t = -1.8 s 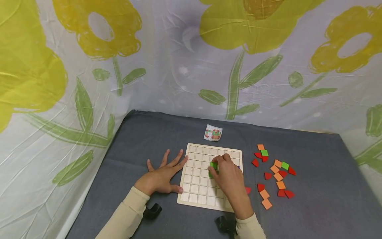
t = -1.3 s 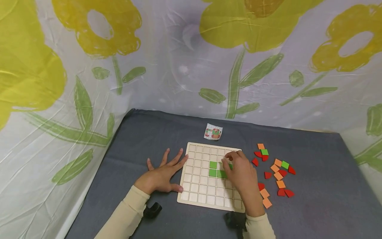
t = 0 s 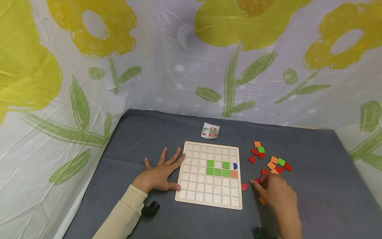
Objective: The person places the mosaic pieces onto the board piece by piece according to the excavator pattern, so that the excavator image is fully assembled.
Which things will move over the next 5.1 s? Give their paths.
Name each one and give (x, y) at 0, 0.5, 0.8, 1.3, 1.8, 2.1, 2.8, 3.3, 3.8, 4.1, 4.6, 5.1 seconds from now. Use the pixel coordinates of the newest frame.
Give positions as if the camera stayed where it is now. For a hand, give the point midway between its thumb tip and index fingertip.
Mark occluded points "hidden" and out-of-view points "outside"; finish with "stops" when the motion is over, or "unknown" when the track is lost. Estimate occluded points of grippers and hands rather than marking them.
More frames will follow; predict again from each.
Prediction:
red quarter-circle tile: (257, 181) (253, 178) (243, 171) (231, 162) (224, 160) (220, 160) (218, 162) stops
right hand: (250, 183) (247, 178) (238, 171) (226, 164) (217, 163) (214, 163) (213, 164) (213, 164) (213, 164) (213, 164) (212, 169) (221, 163)

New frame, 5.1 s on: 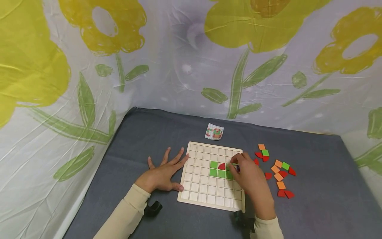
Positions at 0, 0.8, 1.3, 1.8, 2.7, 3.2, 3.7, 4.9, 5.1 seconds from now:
red quarter-circle tile: (256, 161) (256, 161) (255, 161) (254, 164) (229, 169) (215, 179) (213, 182) stops
right hand: (225, 164) (251, 162) (246, 161) (247, 164) (224, 170) (212, 179) (209, 183) (209, 181) (220, 178)

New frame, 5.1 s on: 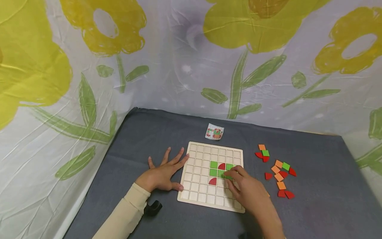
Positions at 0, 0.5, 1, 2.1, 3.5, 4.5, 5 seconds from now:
orange square tile: (264, 194) (264, 194) (264, 193) (261, 191) (227, 182) (220, 183) (219, 183)
right hand: (220, 178) (249, 182) (257, 193) (255, 192) (222, 182) (214, 183) (214, 183)

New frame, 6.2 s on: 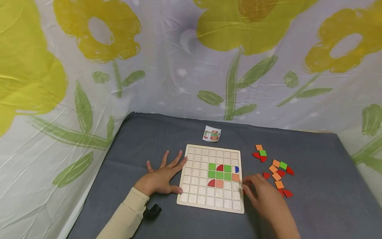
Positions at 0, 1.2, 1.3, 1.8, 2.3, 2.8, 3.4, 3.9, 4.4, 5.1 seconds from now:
orange square tile: hidden (259, 196) (257, 194) (240, 186) (232, 184) (227, 184) stops
right hand: (237, 184) (253, 197) (250, 194) (234, 185) (226, 184) (222, 185) (222, 186) (221, 186) (235, 176) (263, 177)

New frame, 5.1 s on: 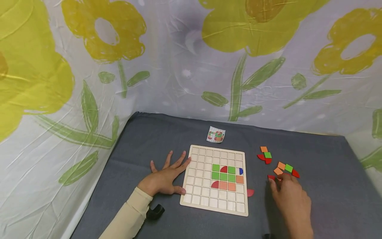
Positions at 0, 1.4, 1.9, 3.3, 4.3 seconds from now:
red quarter-circle tile: (270, 177) (263, 178) (248, 182) (240, 187) (239, 188)
right hand: (268, 179) (255, 179) (242, 181) (234, 189) (234, 188)

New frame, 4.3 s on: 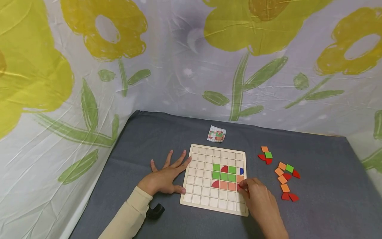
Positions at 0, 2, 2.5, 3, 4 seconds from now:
red quarter-circle tile: hidden (252, 195) (238, 188) (224, 189) (215, 191)
right hand: (234, 188) (245, 196) (231, 188) (219, 189) (212, 191)

